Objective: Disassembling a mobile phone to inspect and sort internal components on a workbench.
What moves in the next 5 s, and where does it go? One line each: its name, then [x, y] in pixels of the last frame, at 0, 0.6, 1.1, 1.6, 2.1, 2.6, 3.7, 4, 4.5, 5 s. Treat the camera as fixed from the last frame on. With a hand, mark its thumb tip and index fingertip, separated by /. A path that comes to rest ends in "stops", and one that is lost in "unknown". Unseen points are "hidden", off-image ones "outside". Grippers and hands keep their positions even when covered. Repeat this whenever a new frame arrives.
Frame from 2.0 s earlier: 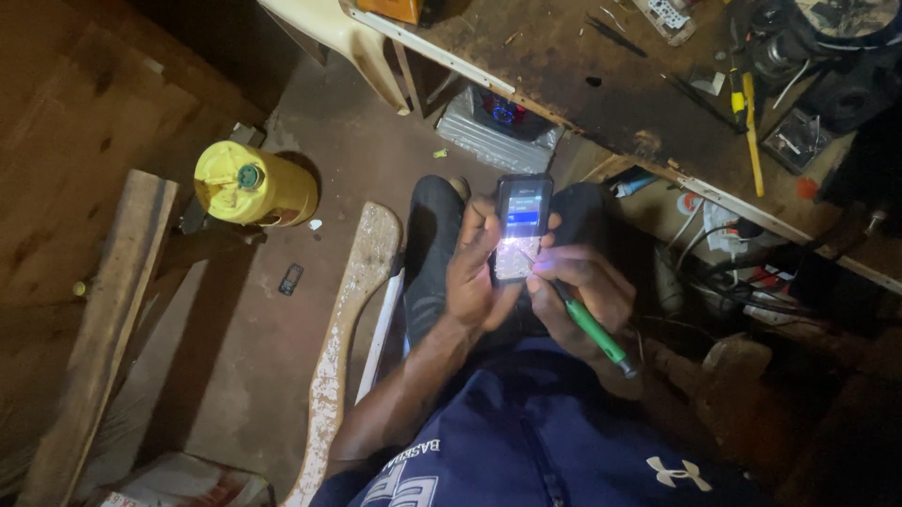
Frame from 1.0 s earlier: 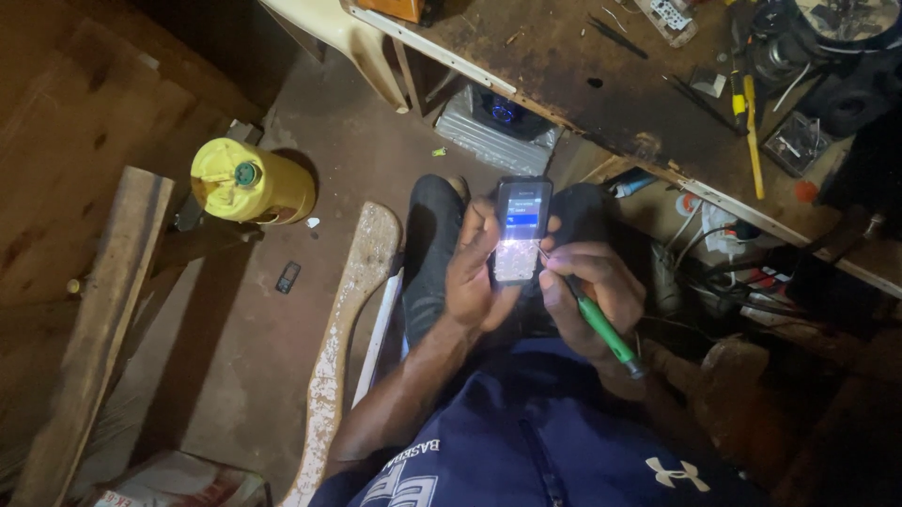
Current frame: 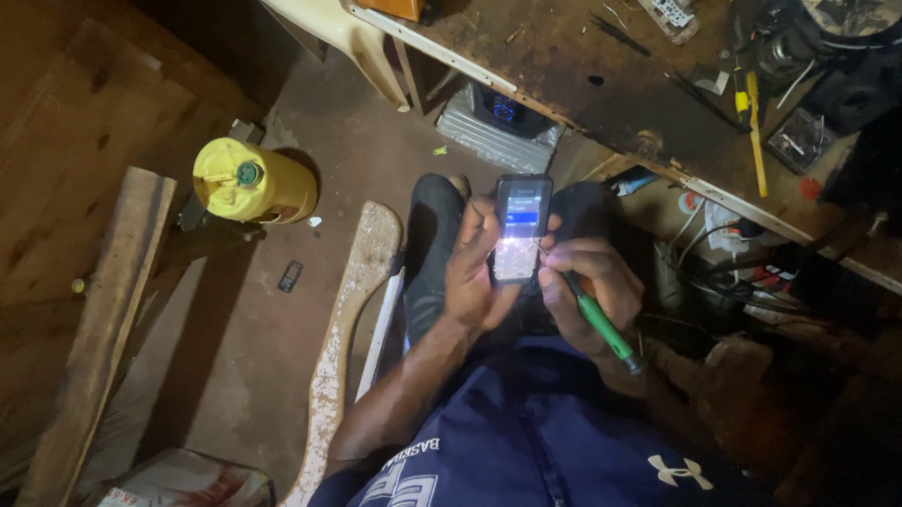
green-handled screwdriver: [598, 320] [598, 321] [596, 322] [599, 324] [597, 321] [599, 321] [604, 307] [605, 304] [623, 311] [617, 297]
right hand: [544, 268]/[551, 261] [544, 273]/[550, 266] [543, 275]/[549, 268] [544, 275]/[551, 268] [546, 270]/[550, 266] [545, 274]/[551, 267] [548, 266]/[554, 262] [550, 265]/[555, 262] [575, 279]/[569, 271] [569, 263]/[559, 245]

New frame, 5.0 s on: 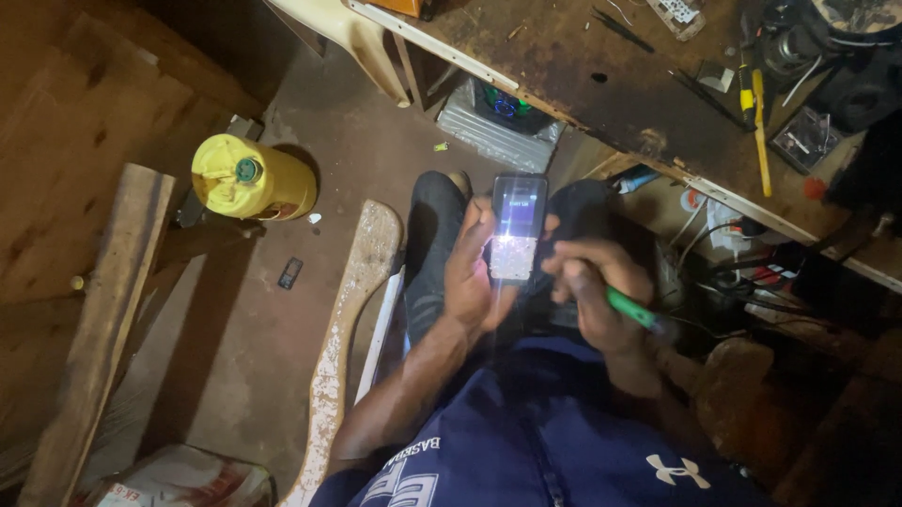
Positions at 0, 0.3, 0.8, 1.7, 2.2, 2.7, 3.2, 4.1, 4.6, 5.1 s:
black phone with exposed keypad: [516, 228] [525, 236] [522, 218] [536, 237] [539, 244] [545, 250] [546, 253] [552, 262] stops
green-handled screwdriver: [620, 301] [581, 292] [566, 296] [617, 288] [703, 282] [695, 285] [698, 285] [698, 293] stops
phone battery with green edge: hidden hidden hidden [540, 269] [622, 243] [611, 248] [615, 249] [614, 259] stops
left hand: [486, 216]/[507, 212] [496, 224]/[516, 225] [522, 218]/[539, 199] [516, 239]/[541, 239] [512, 218]/[567, 247] [516, 223]/[572, 252] [518, 230]/[573, 257] [525, 234]/[577, 269] [528, 238]/[577, 274] [530, 237]/[577, 276]
right hand: [572, 266]/[562, 248] [530, 273]/[542, 261] [525, 263]/[537, 247] [553, 276]/[575, 270] [637, 253]/[664, 229] [631, 252]/[646, 219] [633, 254]/[645, 221] [637, 261]/[648, 226] [631, 261]/[642, 228] [629, 260]/[638, 230]

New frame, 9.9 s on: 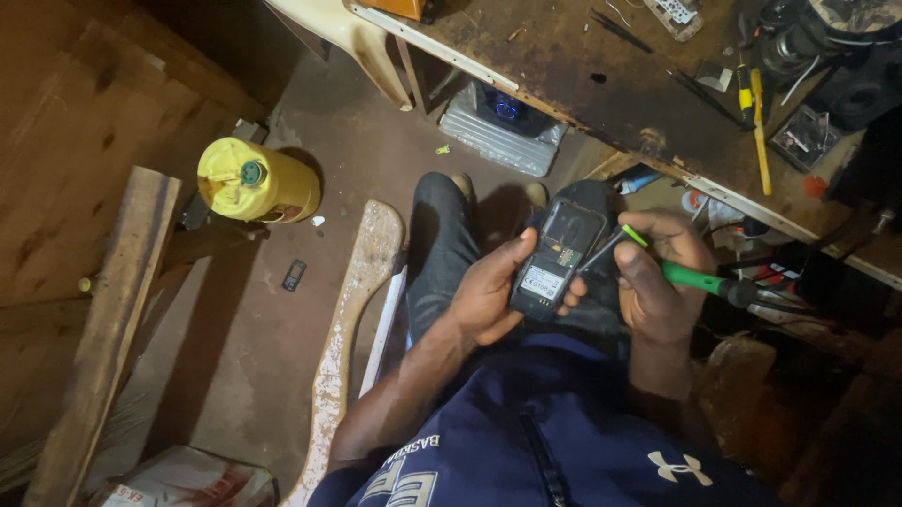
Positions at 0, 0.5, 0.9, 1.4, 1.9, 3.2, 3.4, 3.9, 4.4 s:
black phone with exposed keypad: [557, 259] [555, 260] [554, 259] [554, 259] [556, 260] [556, 259] [554, 253] [488, 252] [441, 264]
green-handled screwdriver: [686, 276] [684, 277] [680, 276] [678, 275] [682, 276] [686, 278] [681, 279] [785, 193] [711, 68]
phone battery with green edge: [606, 249] [605, 250] [604, 250] [603, 249] [605, 250] [605, 249] [606, 246] [717, 166] [670, 70]
left hand: [532, 231]/[576, 272] [532, 231]/[575, 274] [530, 232]/[573, 273] [530, 232]/[572, 271] [531, 232]/[574, 271] [535, 229]/[577, 266] [534, 225]/[573, 261] [478, 238]/[511, 222] [425, 252]/[459, 237]
right hand: [622, 242]/[630, 209] [623, 243]/[629, 211] [621, 244]/[629, 210] [621, 244]/[629, 211] [622, 244]/[630, 212] [620, 247]/[625, 213] [618, 250]/[623, 216] [723, 153]/[740, 131] [686, 88]/[702, 70]

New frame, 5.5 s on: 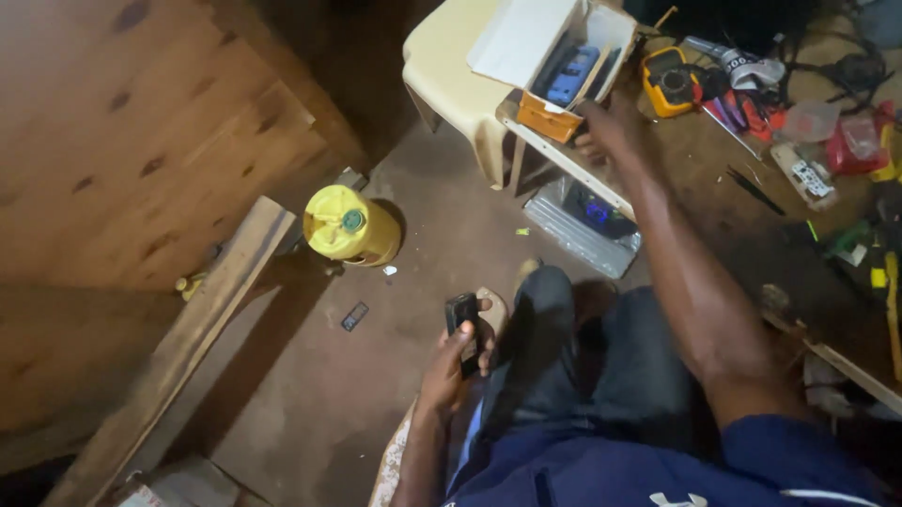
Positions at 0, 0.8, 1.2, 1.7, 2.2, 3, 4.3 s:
black phone with exposed keypad: [464, 332] [422, 311] [400, 337] [380, 347] [377, 348] [422, 314] [432, 326]
orange cardboard box with white flap: [571, 77] [423, 343] [442, 392] [433, 409] stops
blue and black keypad phone: [571, 76] [451, 280] [472, 334] [466, 334] [463, 341] [469, 310] [472, 318]
left hand: [469, 326]/[488, 308] [445, 311]/[427, 286] [420, 331]/[399, 312] [399, 339]/[390, 324] [391, 337]/[391, 323] [460, 316]/[440, 297] [441, 317]/[454, 302]
right hand: [580, 95]/[590, 99] [520, 301]/[510, 279] [508, 323]/[505, 303] [493, 340]/[484, 323] [480, 339]/[471, 328] [490, 315]/[483, 277] [461, 358]/[472, 307]

